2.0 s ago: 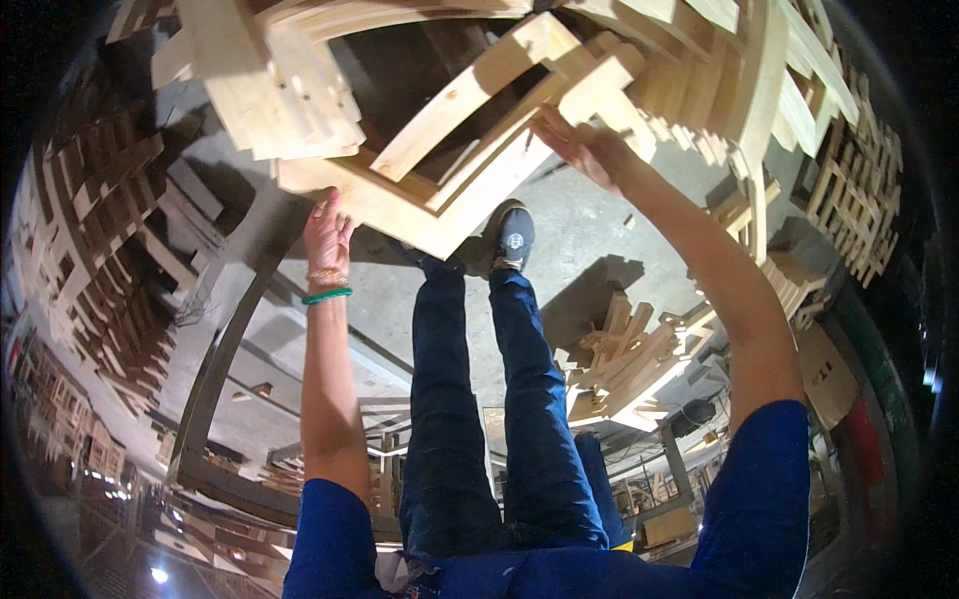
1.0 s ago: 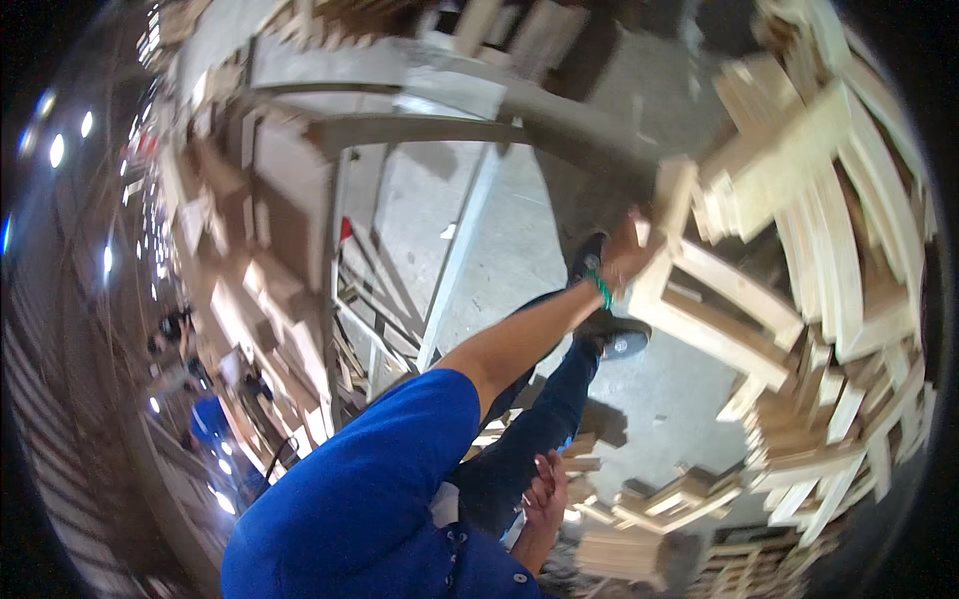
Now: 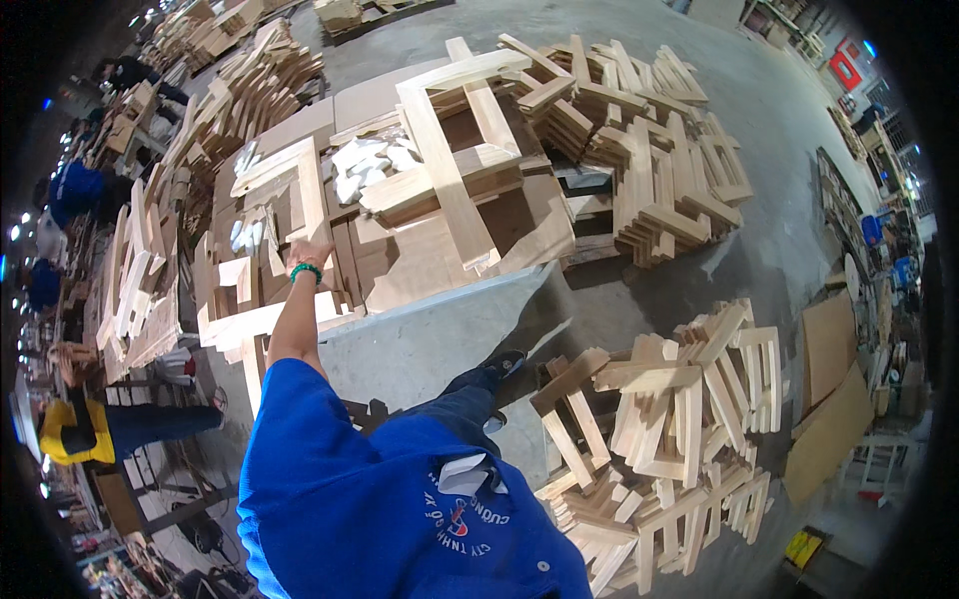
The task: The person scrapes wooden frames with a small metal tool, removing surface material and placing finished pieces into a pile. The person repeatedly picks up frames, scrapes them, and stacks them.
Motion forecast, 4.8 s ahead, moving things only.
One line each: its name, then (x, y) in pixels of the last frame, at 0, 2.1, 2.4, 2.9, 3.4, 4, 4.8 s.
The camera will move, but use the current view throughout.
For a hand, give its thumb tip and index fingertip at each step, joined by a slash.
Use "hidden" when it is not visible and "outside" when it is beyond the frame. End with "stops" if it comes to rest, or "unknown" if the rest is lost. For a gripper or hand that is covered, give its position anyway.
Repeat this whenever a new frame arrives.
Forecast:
small metal scraper: hidden (626, 531) (575, 535) (468, 472) (456, 436) (456, 438) (507, 481)
L-shaped wooden frame: (312, 202) (559, 498) (564, 480) (591, 437) (599, 438) (593, 432) (600, 420)
left hand: (335, 243)/(308, 245) (494, 396)/(530, 389) (547, 412)/(575, 421) (580, 407)/(566, 393) (587, 413)/(579, 402) (566, 406)/(584, 404) (530, 446)/(533, 431)
right hand: (549, 489)/(549, 484) (610, 535)/(605, 518) (583, 524)/(564, 518) (473, 458)/(468, 447) (459, 423)/(452, 411) (456, 425)/(450, 413) (504, 467)/(499, 459)

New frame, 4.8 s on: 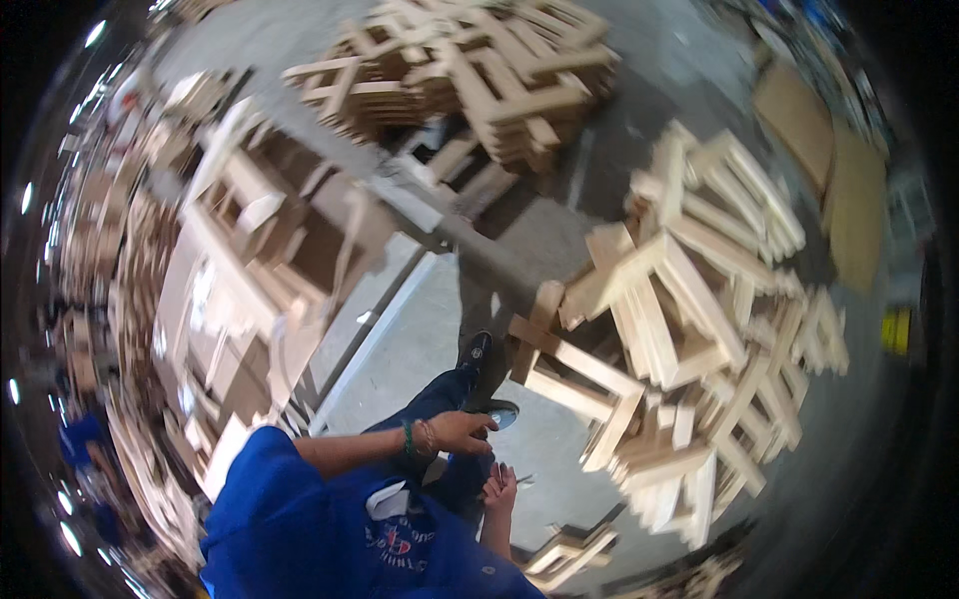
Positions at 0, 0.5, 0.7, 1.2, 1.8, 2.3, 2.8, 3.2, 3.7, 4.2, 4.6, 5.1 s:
small metal scraper: (521, 479) (533, 420) (539, 390) (551, 298) (553, 173) (538, 220) (543, 245) (542, 237) (535, 217) (533, 135) (527, 51) (539, 148)
L-shaped wooden frame: hidden (216, 251) (227, 242) (198, 227) (329, 50) (449, 144) (463, 159) (473, 168) stops
L-shaped wooden frame: hidden hidden hidden hidden hidden hidden hidden hidden (240, 134) (281, 114) (358, 78) (439, 58)
left hand: (489, 451)/(493, 429) (231, 254)/(201, 255) (248, 235)/(249, 253) (206, 224)/(210, 227) (353, 41)/(348, 63) (462, 147)/(449, 161) (475, 161)/(464, 171) (476, 162)/(465, 173) (280, 150)/(259, 145) (295, 147)/(268, 147) (442, 126)/(445, 100) (448, 110)/(431, 116)
right hand: (510, 466)/(501, 461) (559, 457)/(553, 457) (552, 429)/(550, 427) (530, 314)/(532, 321) (544, 182)/(547, 193) (546, 220)/(548, 220) (550, 243)/(551, 243) (549, 235)/(551, 234) (541, 216)/(545, 216) (543, 177)/(544, 178) (528, 55)/(520, 44) (596, 74)/(594, 80)

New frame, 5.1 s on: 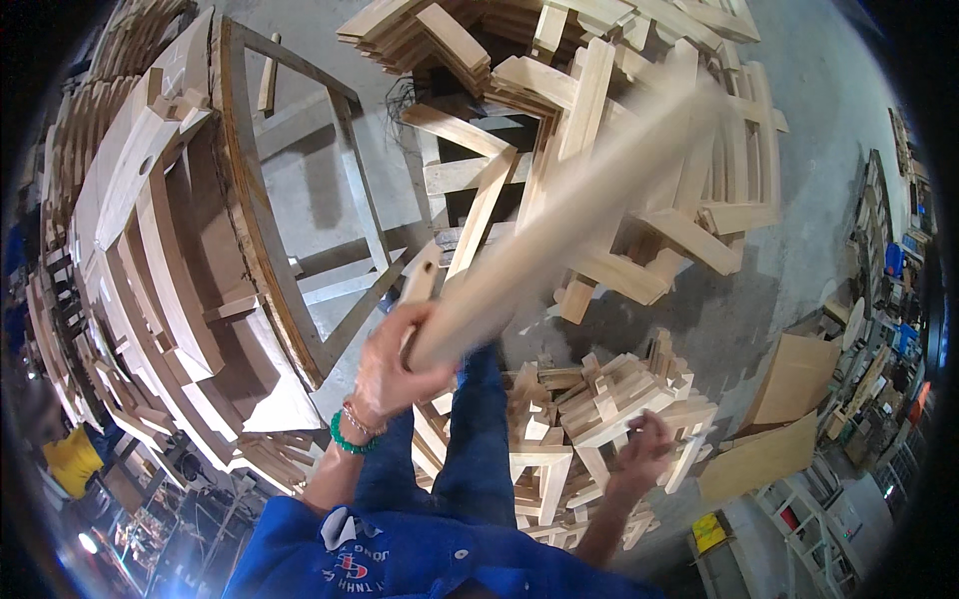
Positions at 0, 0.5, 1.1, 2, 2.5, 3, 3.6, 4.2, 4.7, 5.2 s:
small metal scraper: (525, 406) (481, 395) (469, 409) (471, 388) (482, 369) (469, 370) (474, 387) (472, 395) (471, 403) (471, 405)
L-shaped wooden frame: (524, 262) (406, 215) (433, 174) (442, 176) stops
L-shaped wooden frame: hidden hidden hidden hidden (118, 305) (120, 306) (369, 233) (464, 191) (487, 197) (485, 193)
left hand: (456, 358)/(435, 309) (404, 217)/(413, 226) (447, 183)/(434, 180) (464, 239)/(460, 234) (152, 304)/(107, 311) (118, 325)/(135, 308) (357, 281)/(392, 234) (473, 190)/(454, 171) (507, 207)/(484, 185) (502, 200)/(490, 181)
right hand: (653, 425)/(648, 414) (485, 401)/(486, 395) (467, 412)/(471, 400) (480, 395)/(481, 386) (488, 379)/(492, 370) (477, 378)/(481, 370) (479, 391)/(483, 385) (478, 402)/(481, 391) (477, 408)/(481, 397) (476, 411)/(480, 398)

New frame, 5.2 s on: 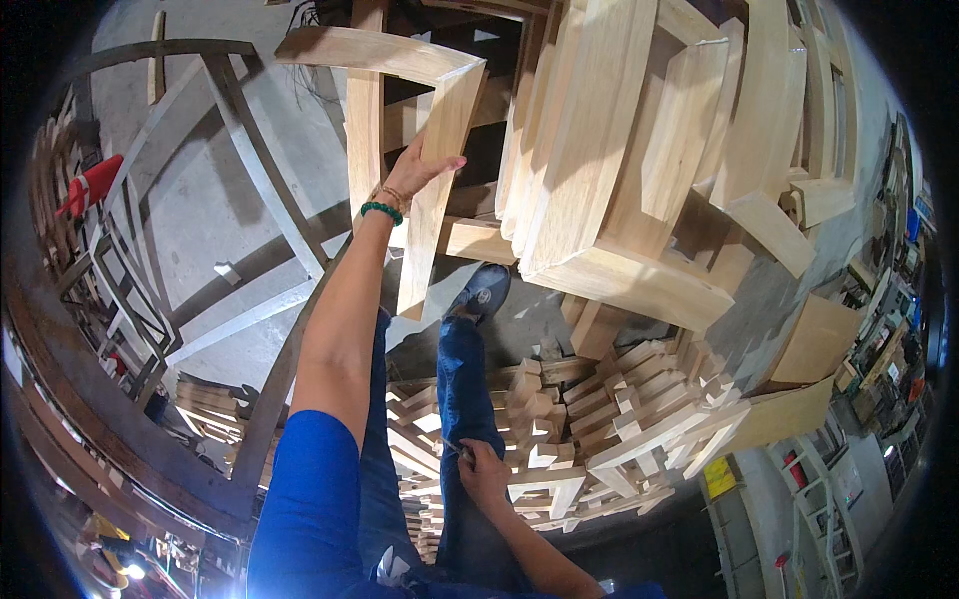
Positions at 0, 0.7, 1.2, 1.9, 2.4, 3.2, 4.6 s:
small metal scraper: (456, 449) (453, 447) (467, 420) (633, 511) (778, 562) (450, 446) (468, 418)
L-shaped wooden frame: hidden hidden hidden hidden (178, 408) (309, 180) (355, 138)
left hand: (470, 160)/(450, 128) (477, 178)/(454, 139) (461, 508)/(424, 360) unknown
right hand: (463, 456)/(466, 440) (460, 451)/(463, 438) (471, 433)/(475, 418) (565, 433)/(569, 418) (800, 565)/(812, 535) (459, 452)/(461, 440) (473, 434)/(479, 418)

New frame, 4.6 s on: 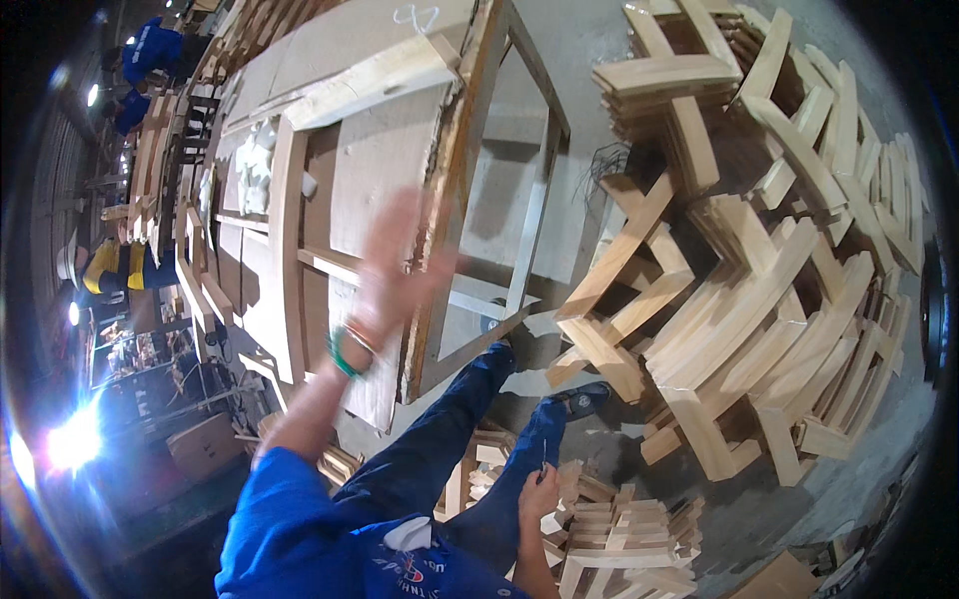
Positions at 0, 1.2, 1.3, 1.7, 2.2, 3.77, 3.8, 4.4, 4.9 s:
small metal scraper: (542, 458) (536, 459) (536, 459) (530, 464) (526, 470) hidden hidden hidden hidden
L-shaped wooden frame: (285, 225) (510, 241) (556, 259) (643, 304) (642, 300) hidden hidden hidden hidden
left hand: (453, 257)/(437, 199) (451, 317)/(516, 280) (501, 294)/(547, 285) (610, 338)/(629, 304) (628, 335)/(619, 295) (364, 462)/(366, 461) (356, 460)/(357, 458) (282, 429)/(292, 431) (295, 456)/(304, 457)
right hand: (539, 469)/(547, 463) (535, 467)/(544, 462) (536, 469)/(545, 464) (531, 477)/(539, 470) (525, 480)/(536, 474) (641, 499)/(642, 500) (637, 492)/(637, 493) (600, 429)/(607, 430) (399, 220)/(424, 222)

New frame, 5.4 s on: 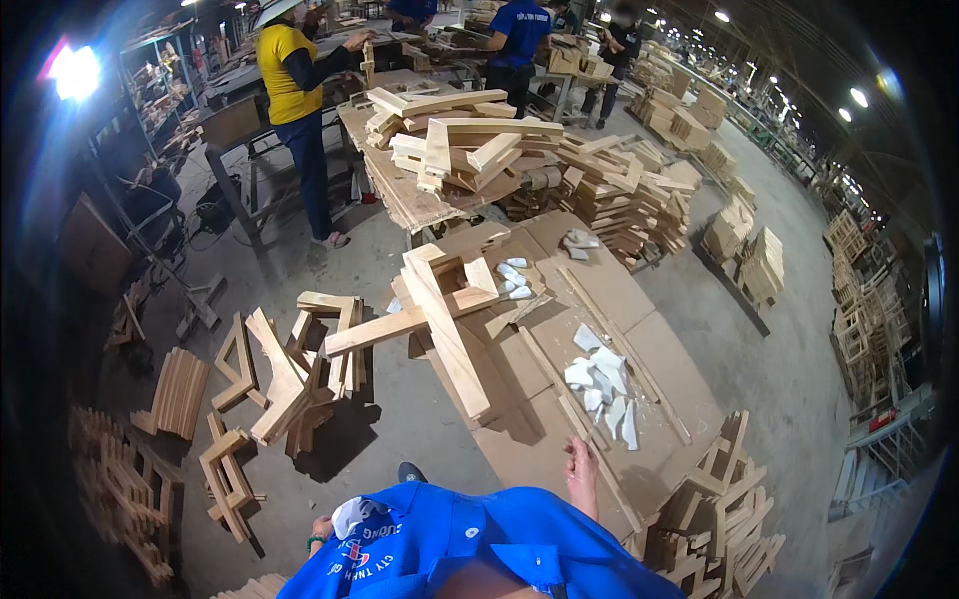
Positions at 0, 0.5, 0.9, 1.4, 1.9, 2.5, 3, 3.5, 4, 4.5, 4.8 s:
small metal scraper: hidden hidden hidden (461, 180) (518, 201) (614, 272) (479, 253) (433, 275) (547, 268) (548, 245) (543, 241)
L-shaped wooden frame: (477, 126) (477, 126) (477, 126) (475, 131) (482, 137) (408, 223) (409, 206) (413, 220) (456, 209) (474, 236) (477, 243)
left hand: (347, 513)/(341, 517) (313, 440)/(316, 442) (275, 374)/(277, 374) (269, 283)/(272, 279) (301, 238)/(308, 238) (410, 169)/(449, 169) (376, 155)/(412, 124) (379, 165)/(410, 139) (385, 156)/(421, 146) (429, 183)/(446, 182) (440, 191)/(456, 192)
right hand: (578, 437)/(569, 438) (554, 381)/(541, 385) (489, 251)/(480, 258) (445, 166)/(441, 179) (488, 199)/(484, 207) (585, 276)/(581, 284) (508, 283)/(503, 259) (465, 306)/(452, 277) (555, 295)/(551, 278) (559, 284)/(562, 262) (554, 280)/(555, 258)

